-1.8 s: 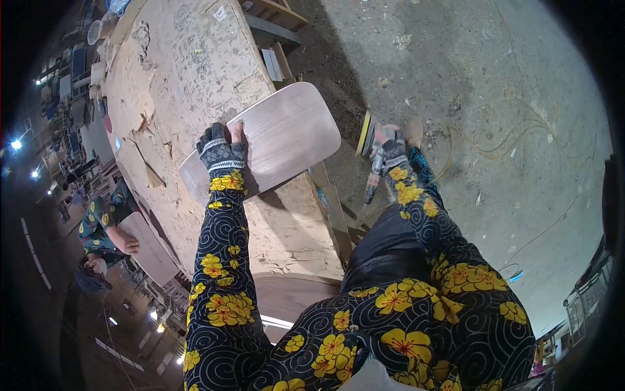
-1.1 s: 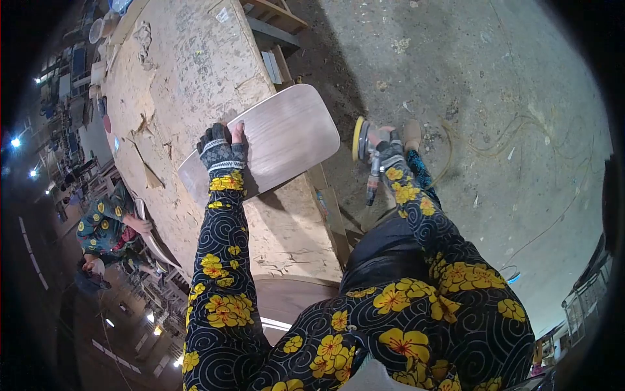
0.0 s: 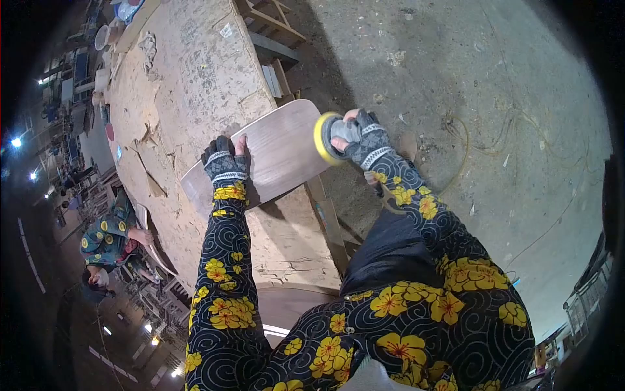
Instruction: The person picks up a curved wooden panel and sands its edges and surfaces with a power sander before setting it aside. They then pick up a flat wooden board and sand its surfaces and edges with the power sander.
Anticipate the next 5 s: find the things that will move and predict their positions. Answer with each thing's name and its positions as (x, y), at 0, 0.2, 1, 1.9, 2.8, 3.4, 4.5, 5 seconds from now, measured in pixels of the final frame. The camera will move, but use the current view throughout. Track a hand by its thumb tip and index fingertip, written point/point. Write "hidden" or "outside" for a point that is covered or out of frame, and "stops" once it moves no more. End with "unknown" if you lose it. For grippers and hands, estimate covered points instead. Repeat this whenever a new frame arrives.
power sander with yellow pad: (336, 137) (343, 141) (347, 127) (348, 109) (338, 115) (347, 136) (348, 154) (348, 149)
right hand: (337, 143)/(348, 121) (343, 142)/(352, 127) (349, 123)/(351, 109) (341, 95)/(342, 95) (336, 104)/(337, 100) (347, 129)/(352, 121) (346, 150)/(353, 141) (350, 144)/(354, 136)

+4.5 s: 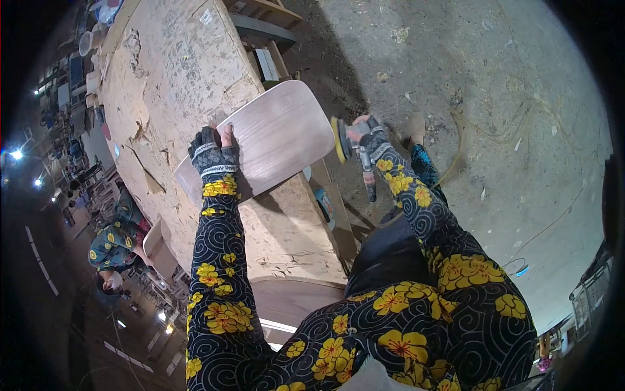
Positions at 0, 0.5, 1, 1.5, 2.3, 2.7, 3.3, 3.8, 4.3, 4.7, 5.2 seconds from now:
curved wooden panel: (258, 144) (259, 143) (254, 145) (241, 153) (228, 159) (226, 169) (163, 124) (161, 98) (182, 99) (182, 106) (184, 115)
power sander with yellow pad: (349, 138) (347, 134) (361, 142) (331, 131) (297, 113) (317, 33) hidden (142, 4) (135, 57) (130, 65) (142, 64)
left hand: (229, 128)/(213, 127) (231, 131)/(215, 130) (229, 127)/(214, 128) (229, 128)/(214, 131) (227, 131)/(210, 133) (222, 136)/(209, 138) (138, 113)/(138, 118) (145, 119)/(145, 143) (210, 135)/(211, 166) (208, 132)/(214, 160) (212, 133)/(218, 144)
right hand: (345, 134)/(354, 124) (349, 128)/(354, 118) (360, 132)/(364, 132) (330, 145)/(338, 118) (307, 126)/(303, 100) (319, 45)/(317, 3) unknown

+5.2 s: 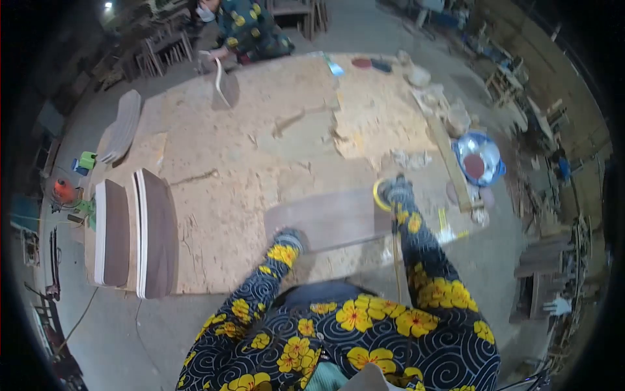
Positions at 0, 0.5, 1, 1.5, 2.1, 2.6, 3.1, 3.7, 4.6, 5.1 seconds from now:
curved wooden panel: (330, 219) (325, 220) (333, 219) (333, 220) (336, 219) (343, 217) (340, 217) (328, 218) (325, 216) (323, 216)
power sander with yellow pad: (389, 194) (364, 198) (336, 207) (383, 193) (348, 202) (397, 201) (393, 210) (370, 212) (333, 218) (371, 206)
left hand: (310, 246)/(300, 235) (311, 250)/(300, 236) (309, 250)/(300, 241) (310, 248)/(301, 240) (307, 249)/(298, 239) (316, 250)/(296, 234) (318, 252)/(298, 233) (312, 248)/(297, 236) (289, 250)/(283, 225) (295, 251)/(284, 226)
right hand: (383, 197)/(384, 190) (358, 197)/(371, 180) (332, 211)/(336, 193) (381, 201)/(382, 184) (345, 200)/(349, 185) (390, 201)/(403, 186) (388, 209)/(400, 196) (366, 214)/(379, 196) (329, 221)/(338, 201) (366, 206)/(379, 189)

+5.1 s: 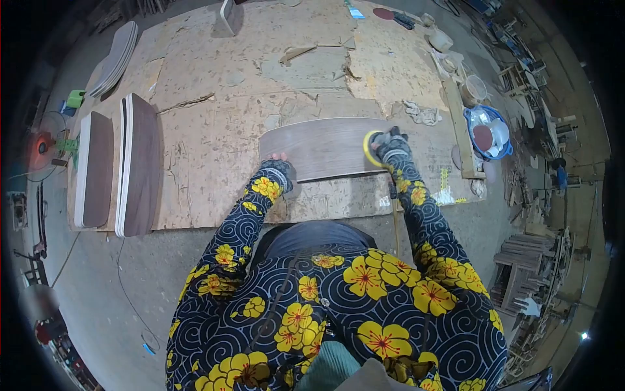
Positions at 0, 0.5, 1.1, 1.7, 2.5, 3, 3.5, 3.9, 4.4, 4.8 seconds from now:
curved wooden panel: (327, 149) (321, 148) (317, 150) (316, 153) (316, 158) (318, 161) (322, 158) (318, 158) (318, 156) (322, 160)
power sander with yellow pad: (380, 147) (363, 129) (356, 136) (340, 137) (305, 143) (327, 147) (301, 165) (324, 168) (342, 168) (374, 176)
left hand: (293, 183)/(283, 155) (299, 184)/(284, 158) (289, 151)/(274, 129) unknown
right hand: (375, 145)/(390, 131) (358, 125)/(370, 114) (351, 135)/(364, 120) (336, 135)/(347, 121) (302, 146)/(308, 125) (303, 152)/(308, 140) (239, 176)/(242, 164) (237, 184)/(238, 173) (243, 194)/(241, 185) (271, 187)/(268, 180)

